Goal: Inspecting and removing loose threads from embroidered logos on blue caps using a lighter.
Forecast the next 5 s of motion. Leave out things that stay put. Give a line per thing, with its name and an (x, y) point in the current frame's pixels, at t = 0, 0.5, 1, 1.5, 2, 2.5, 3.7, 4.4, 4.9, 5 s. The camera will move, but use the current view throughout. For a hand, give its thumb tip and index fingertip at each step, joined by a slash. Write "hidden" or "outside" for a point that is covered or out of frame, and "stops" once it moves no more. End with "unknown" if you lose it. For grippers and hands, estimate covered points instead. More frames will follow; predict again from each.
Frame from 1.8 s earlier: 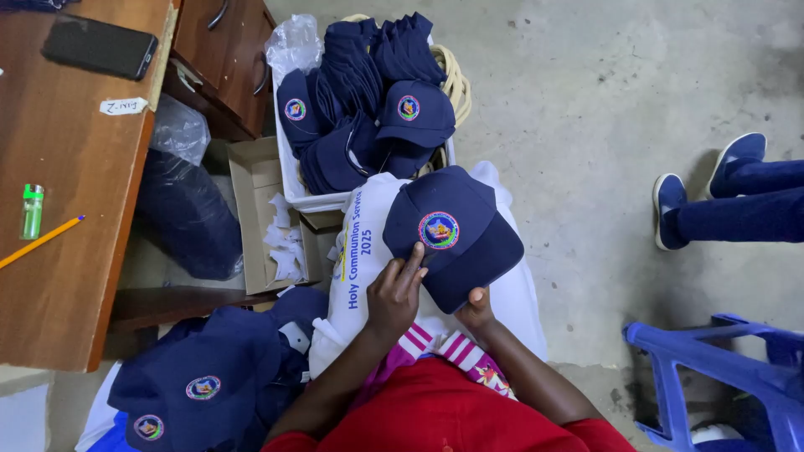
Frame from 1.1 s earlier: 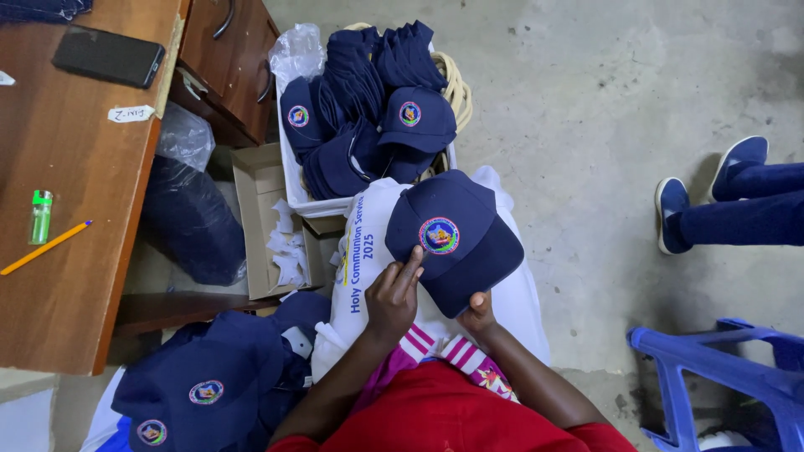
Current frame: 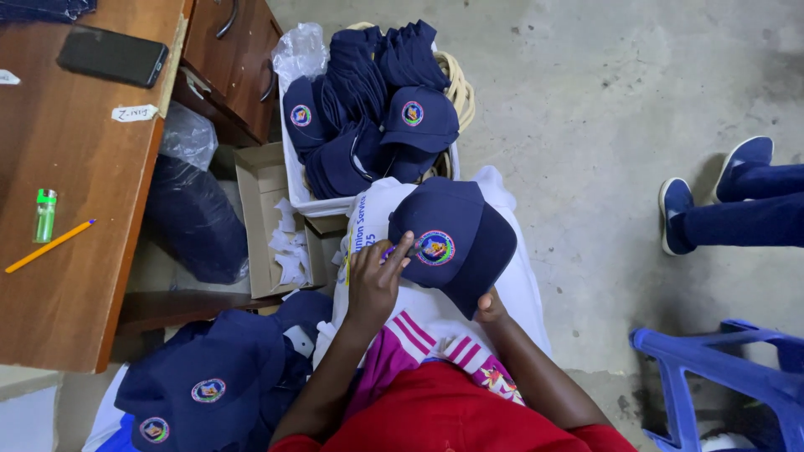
navy cap with embroidered logo: (452, 244) (449, 246) (452, 243) (449, 240) (446, 240) (445, 240) (441, 239) (441, 244) (409, 265) (382, 253)
small purple thread snips: (400, 250) (408, 257) (406, 265) (418, 263) (414, 265) (411, 263) (407, 265) (399, 323) (335, 259) (304, 266)
left hand: (405, 259)/(411, 234) (411, 266)/(412, 243) (417, 268)/(415, 253) (430, 274)/(425, 251) (430, 274)/(427, 250) (424, 273)/(424, 251) (419, 266)/(425, 253) (427, 334)/(436, 333) (345, 255)/(353, 252) (307, 251)/(309, 237)
right hand: (481, 284)/(457, 263) (484, 294)/(457, 276) (474, 299)/(454, 264) (460, 307)/(453, 249) (455, 313)/(455, 241) (449, 311)/(446, 240) (451, 311)/(450, 239) (449, 304)/(446, 253) (435, 300)/(428, 262) (436, 296)/(427, 261)

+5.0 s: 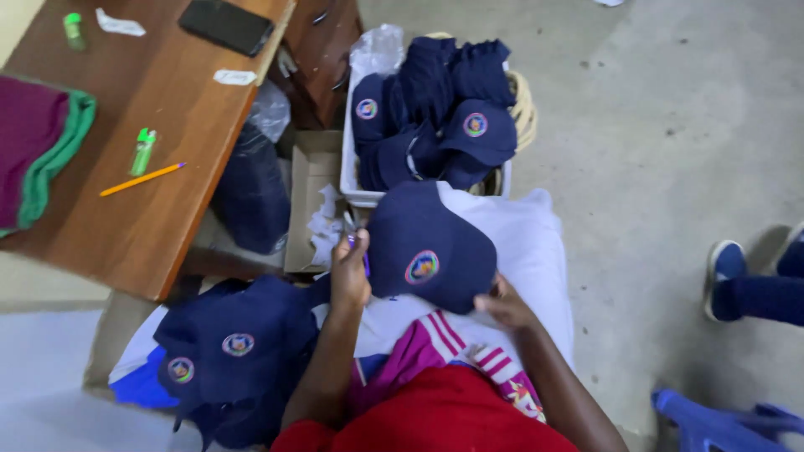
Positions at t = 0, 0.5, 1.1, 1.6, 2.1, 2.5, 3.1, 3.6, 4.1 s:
navy cap with embroidered logo: (430, 249) (223, 371) hidden hidden hidden hidden hidden hidden hidden
navy cap with embroidered logo: (404, 156) (404, 156) (404, 156) (404, 156) (418, 160) (423, 149) (459, 205) (444, 238) (452, 240)
small purple thread snips: (356, 245) (385, 202) (409, 167) (363, 165) (371, 166) (383, 147) (385, 201) (365, 224) (370, 229)
left hand: (362, 231)/(365, 219) (207, 323)/(199, 332) (419, 165)/(419, 168) (369, 158)/(373, 166) (386, 163)/(379, 160) (398, 144)/(391, 149) (403, 200)/(394, 206) (387, 229)/(380, 234) (395, 231)/(390, 238)
right hand: (472, 300)/(469, 266) (471, 271)/(463, 267) (467, 245)/(463, 246) (470, 239)/(464, 244) (465, 240)/(458, 244) (467, 238)/(460, 242) (483, 233)/(499, 218) (482, 254)/(478, 252) (494, 248)/(496, 262)

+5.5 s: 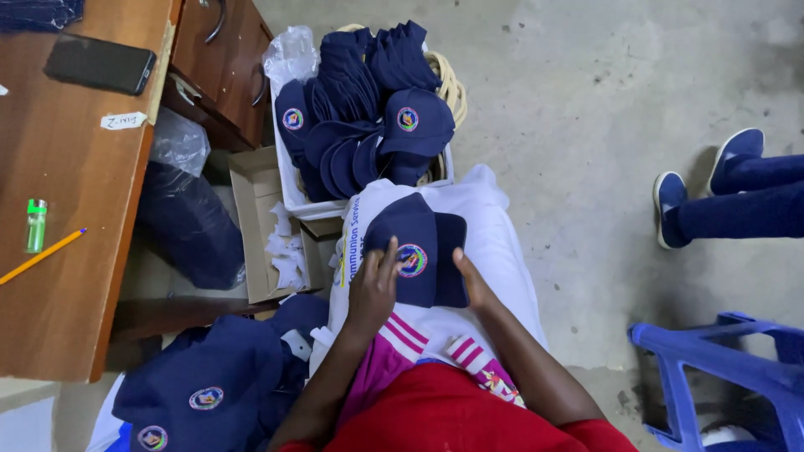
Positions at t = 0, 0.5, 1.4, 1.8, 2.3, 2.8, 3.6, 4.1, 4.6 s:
small purple thread snips: (400, 262) (400, 268) (401, 267) (402, 267) (401, 267) (404, 266) (404, 268) (399, 269) (362, 259)
left hand: (399, 266)/(395, 241) (414, 276)/(398, 263) (413, 273)/(402, 263) (414, 275)/(403, 264) (410, 272)/(399, 262) (413, 276)/(403, 264) (409, 274)/(403, 264) (407, 274)/(401, 264) (373, 253)/(377, 249)
right hand: (444, 247)/(423, 240) (438, 282)/(420, 249) (443, 281)/(418, 242) (443, 281)/(418, 245) (438, 284)/(416, 245) (440, 283)/(418, 244) (437, 286)/(417, 242) (435, 287)/(421, 240) (464, 249)/(435, 242)

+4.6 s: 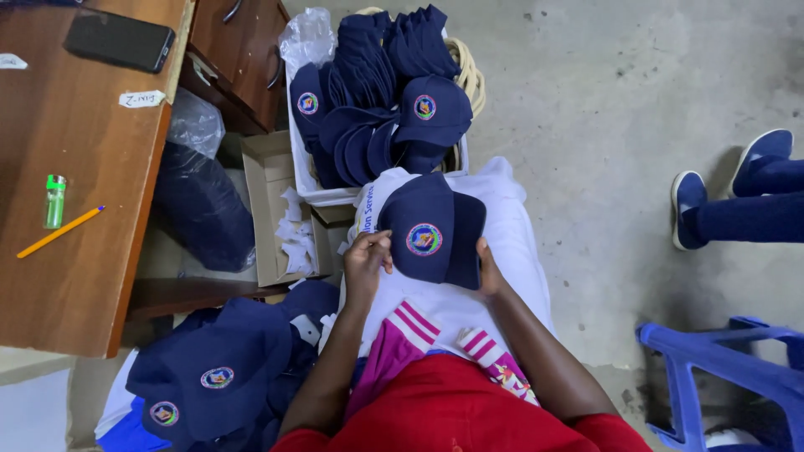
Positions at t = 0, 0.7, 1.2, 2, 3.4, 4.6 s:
navy cap with embroidered logo: (431, 232) (437, 234) (444, 235) (439, 239) (134, 412) (134, 412)
navy cap with embroidered logo: (383, 147) (383, 147) (383, 147) (383, 147) (383, 147) (456, 221)
small purple thread snips: (374, 245) (396, 252) (414, 257) (395, 274) hidden (467, 303)
left hand: (386, 239)/(390, 236) (415, 258)/(405, 243) (422, 262)/(411, 248) (400, 252)/(408, 243) (321, 203)/(317, 208) (466, 268)/(468, 268)
right hand: (478, 239)/(448, 231) (497, 231)/(455, 224) (494, 234)/(453, 222) (488, 245)/(455, 228) (431, 255)/(425, 261) (480, 215)/(459, 207)

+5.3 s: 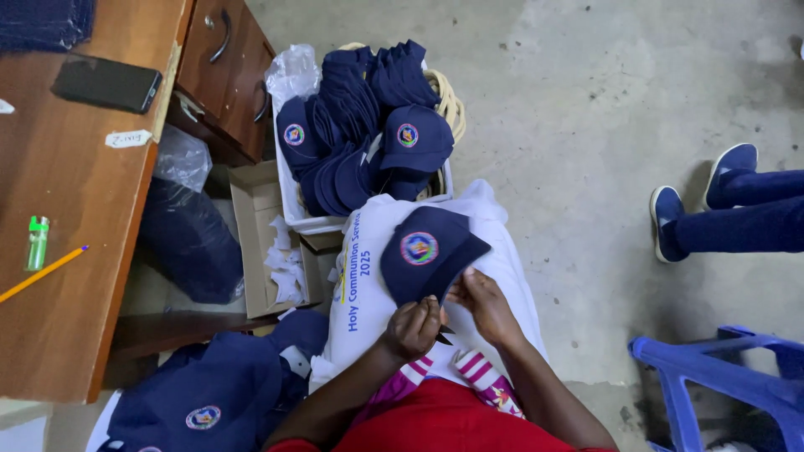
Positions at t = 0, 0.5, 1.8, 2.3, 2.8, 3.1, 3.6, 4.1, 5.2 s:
small purple thread snips: (441, 335) hidden (416, 271) (417, 268) (418, 267) (418, 267) (419, 267) (416, 267) (409, 270)
left hand: (437, 298)/(438, 298) (433, 308)/(437, 306) (420, 279)/(415, 258) (424, 277)/(419, 254) (418, 273)/(419, 255) (420, 272)/(416, 253) (422, 273)/(418, 252) (419, 275)/(416, 253) (416, 286)/(416, 259)
right hand: (468, 269)/(450, 280) (463, 272)/(442, 261) (450, 280)/(436, 245) (456, 276)/(438, 249) (458, 271)/(438, 249) (457, 276)/(441, 248) (460, 273)/(443, 246) (458, 274)/(440, 247) (472, 259)/(441, 249)

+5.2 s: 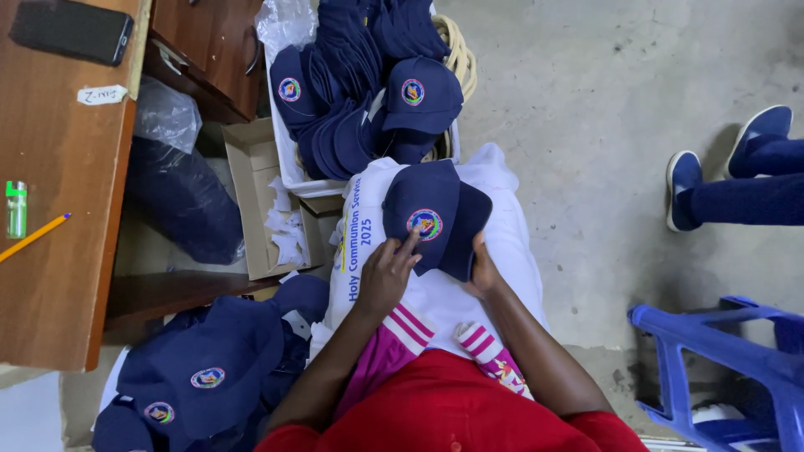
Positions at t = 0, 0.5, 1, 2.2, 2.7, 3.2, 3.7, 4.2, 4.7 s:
navy cap with embroidered logo: (435, 220) (431, 231) (428, 234) stops
small purple thread snips: (412, 241) (405, 245) (405, 250) (394, 241) (399, 249) stops
left hand: (420, 257)/(420, 230) (412, 264)/(424, 244) (416, 266)/(419, 250) stops
right hand: (479, 230)/(446, 218) (474, 219)/(445, 219) (463, 218)/(438, 218) (446, 216)/(444, 210) (452, 221)/(456, 217) (448, 221)/(449, 212) (451, 219)/(454, 216) (459, 221)/(456, 216) (448, 216)/(450, 210)

